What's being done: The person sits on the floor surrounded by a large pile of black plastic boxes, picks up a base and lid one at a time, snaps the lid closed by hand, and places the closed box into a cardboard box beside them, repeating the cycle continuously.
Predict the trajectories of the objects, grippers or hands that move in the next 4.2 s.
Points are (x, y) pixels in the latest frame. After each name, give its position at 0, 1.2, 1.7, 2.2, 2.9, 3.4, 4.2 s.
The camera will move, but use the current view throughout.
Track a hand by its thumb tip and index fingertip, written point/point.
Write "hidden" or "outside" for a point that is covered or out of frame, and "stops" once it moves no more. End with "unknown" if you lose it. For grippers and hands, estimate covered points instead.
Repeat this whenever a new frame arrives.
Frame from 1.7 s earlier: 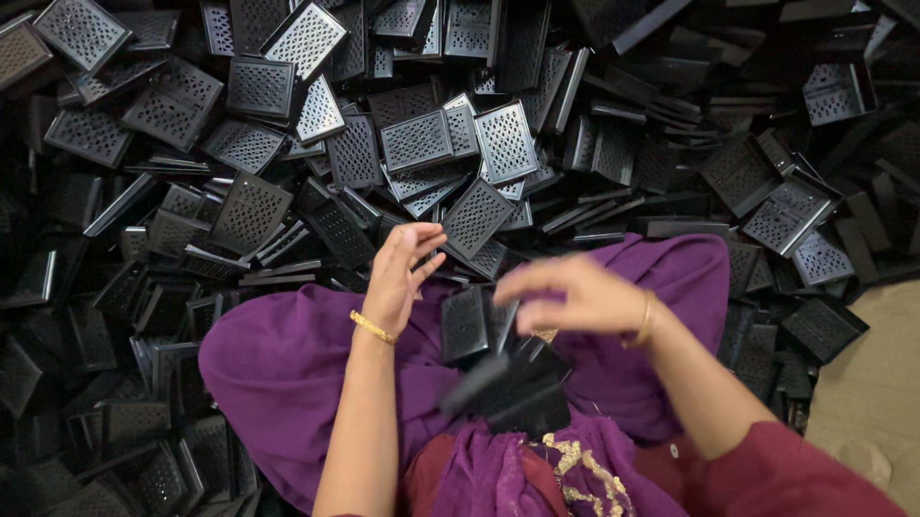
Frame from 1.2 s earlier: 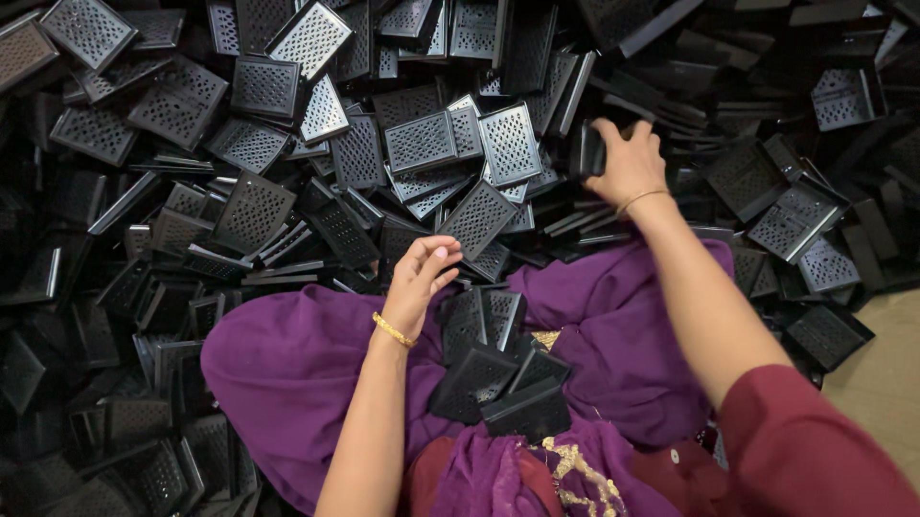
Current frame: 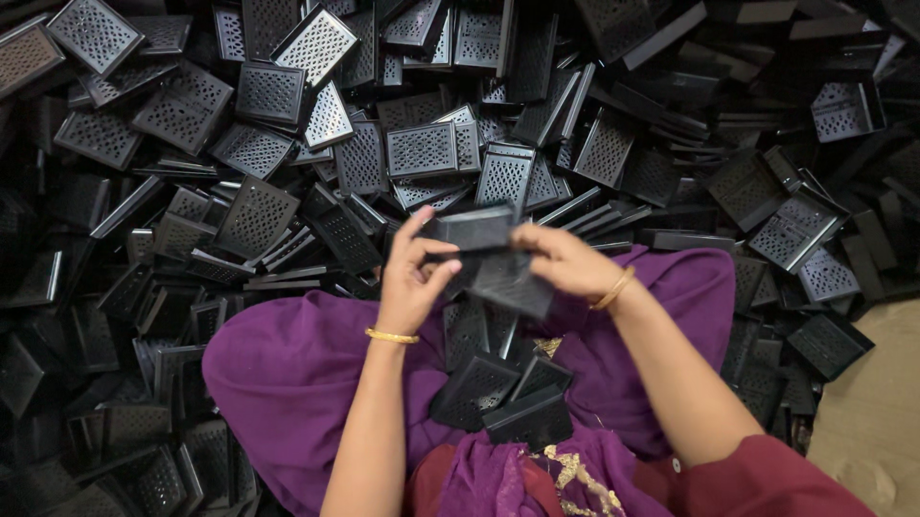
black perforated plastic box: (482, 247) (464, 263) (466, 259) (471, 405) stops
black perforated plastic box: (505, 178) (505, 178) (505, 178) (505, 178) (475, 252) (448, 256) (495, 247)
left hand: (454, 263)/(451, 244) (467, 289)/(449, 221) (394, 229)/(411, 214) (383, 215)/(388, 205) (423, 229)/(448, 205) (416, 241)/(432, 219) (486, 294)/(470, 209)
right hand: (535, 265)/(508, 248) (473, 300)/(463, 225) (493, 296)/(476, 257) (538, 192)/(548, 135) (469, 297)/(446, 276) (535, 191)/(532, 169) (503, 288)/(499, 213)

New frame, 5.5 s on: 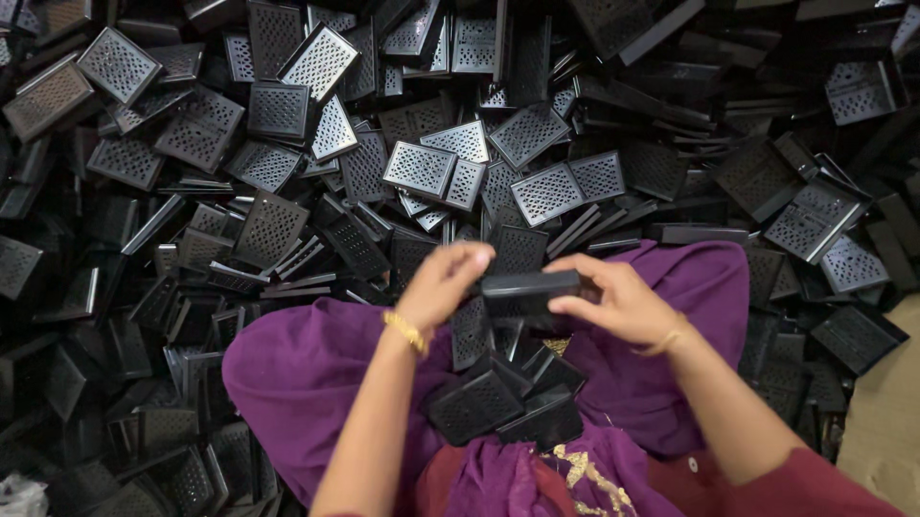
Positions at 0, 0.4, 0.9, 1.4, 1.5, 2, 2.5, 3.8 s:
black perforated plastic box: hidden (446, 86) (477, 221) (490, 255) (488, 249) (471, 247) (481, 264) (485, 303)
black perforated plastic box: (420, 169) (420, 169) (420, 169) (420, 169) (420, 169) (420, 169) (420, 169) (463, 171)
left hand: (481, 252)/(485, 245) (484, 119)/(484, 101) (464, 239)/(454, 229) (484, 240)/(482, 211) (499, 258)/(481, 212) (487, 257)/(452, 197) (490, 307)/(477, 222) (436, 200)/(448, 146)
right hand: (554, 309)/(541, 279) (542, 261)/(556, 257) (579, 181)/(591, 170) (496, 287)/(505, 265) (502, 282)/(505, 248) (502, 298)/(508, 270) (497, 302)/(487, 227) (544, 287)/(534, 252)

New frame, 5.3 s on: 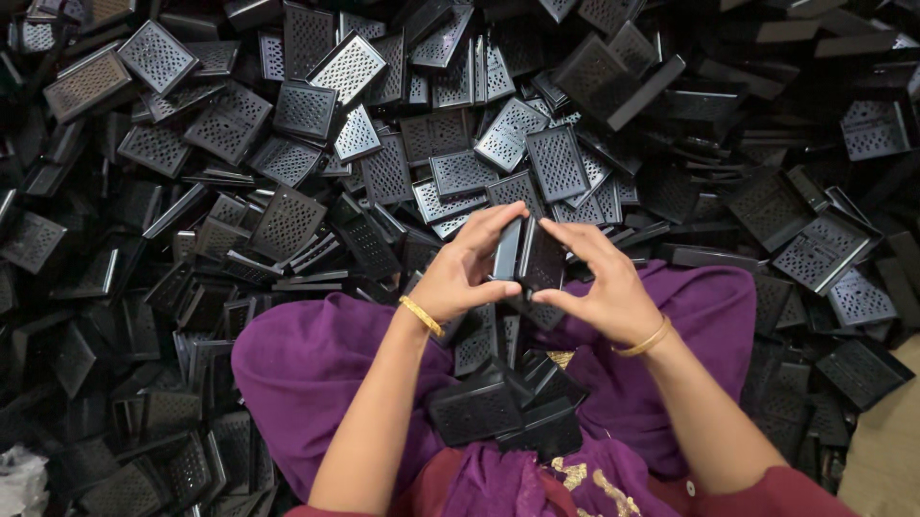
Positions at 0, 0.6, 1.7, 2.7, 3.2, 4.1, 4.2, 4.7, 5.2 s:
black perforated plastic box: (525, 254) (522, 268) (541, 321) (541, 321) (541, 321) hidden hidden hidden hidden
black perforated plastic box: hidden hidden hidden (502, 253) (504, 262) (566, 324) (562, 311) stops
black perforated plastic box half: (515, 195) (515, 195) (515, 195) (515, 195) (515, 195) (515, 195) (527, 207) (578, 191) (613, 185)
black perforated plastic box: hidden hidden hidden hidden hidden hidden hidden (365, 83) (525, 177)
left hand: (515, 291)/(519, 210) (515, 280)/(517, 229) (416, 155)/(416, 147) (503, 295)/(495, 203) (516, 296)/(508, 215) (512, 200)/(493, 177) (519, 194)/(505, 174) (379, 84)/(375, 73) (527, 211)/(513, 153)
right hand: (541, 299)/(547, 222) (532, 304)/(537, 233) (515, 252)/(522, 241) (518, 294)/(522, 221) (516, 297)/(517, 222) (572, 284)/(562, 248) (560, 256)/(572, 205) (589, 206)/(593, 172) (614, 212)/(616, 174)

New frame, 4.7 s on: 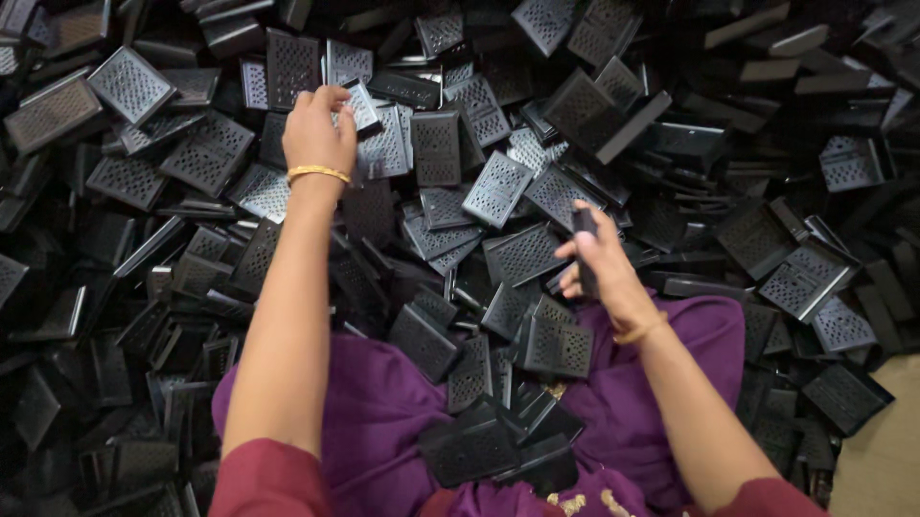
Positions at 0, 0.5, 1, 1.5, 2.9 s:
black perforated plastic box half: (586, 251) (618, 244) (592, 265) (631, 251) hidden
black perforated plastic box: (352, 111) (516, 204) (529, 275) (538, 275) (527, 294)
left hand: (367, 112)/(363, 101) (518, 238)/(503, 180) (555, 292)/(527, 212) (530, 310)/(523, 228) (477, 273)/(489, 265)
right hand: (581, 235)/(583, 199) (605, 241)/(606, 201) (562, 279)/(571, 215) (574, 283)/(594, 202) (549, 317)/(546, 282)

